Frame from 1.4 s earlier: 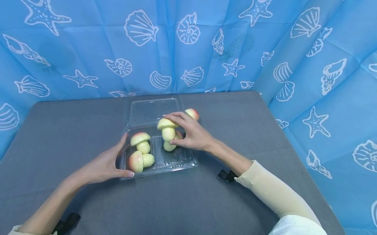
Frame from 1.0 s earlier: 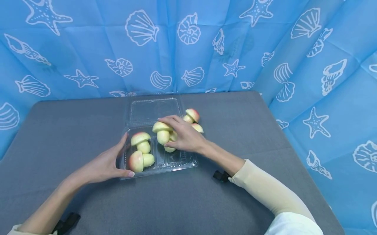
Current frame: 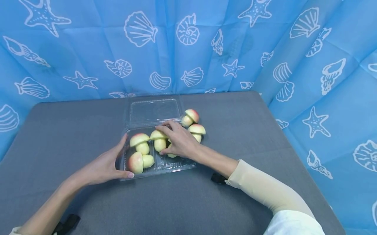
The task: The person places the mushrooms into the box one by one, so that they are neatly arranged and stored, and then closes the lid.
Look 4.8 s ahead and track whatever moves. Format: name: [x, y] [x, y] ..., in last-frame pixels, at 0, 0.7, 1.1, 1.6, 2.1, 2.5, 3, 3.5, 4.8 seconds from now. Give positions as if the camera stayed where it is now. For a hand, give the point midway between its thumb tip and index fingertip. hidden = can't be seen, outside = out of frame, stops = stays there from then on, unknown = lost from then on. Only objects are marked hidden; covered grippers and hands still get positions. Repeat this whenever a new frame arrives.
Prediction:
right hand: [161, 141] [167, 131] [182, 128] [197, 128] [200, 134] [198, 134] [200, 133] [204, 131] [197, 130]

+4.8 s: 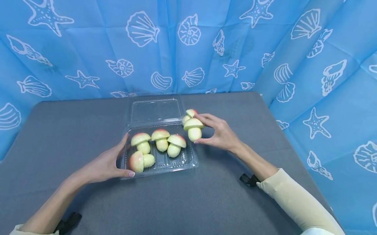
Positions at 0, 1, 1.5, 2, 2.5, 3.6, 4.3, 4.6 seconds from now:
yellow toy mushroom with red cap: [194, 129] [176, 137] [171, 143] [164, 147] [160, 154] [160, 156] [162, 156] [165, 159]
right hand: [198, 130] [180, 138] [175, 144] [169, 149] [164, 156] [165, 157] [168, 156] [170, 152]

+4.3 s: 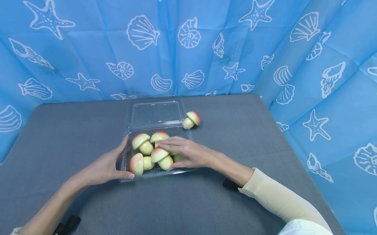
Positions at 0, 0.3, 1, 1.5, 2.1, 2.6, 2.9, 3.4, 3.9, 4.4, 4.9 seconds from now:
right hand: [168, 158] [170, 154] [180, 135] [189, 127] [196, 119] [196, 117] [196, 117] [200, 115] [200, 113] [198, 117] [192, 123]

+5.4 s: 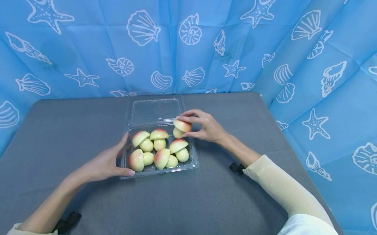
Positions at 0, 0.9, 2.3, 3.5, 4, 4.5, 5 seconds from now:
clear plastic hinged box lid: [156, 110] [156, 110] [157, 110] [160, 105] [159, 94] [158, 100] [159, 125]
right hand: [184, 128] [182, 131] [189, 113] [194, 112] [196, 111] [200, 114] [202, 119]

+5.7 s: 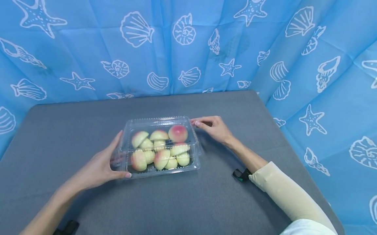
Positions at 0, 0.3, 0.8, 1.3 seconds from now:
clear plastic hinged box lid: [159, 135] [160, 141] [161, 145] [161, 147]
right hand: [197, 124] [197, 127] [199, 135] [199, 146]

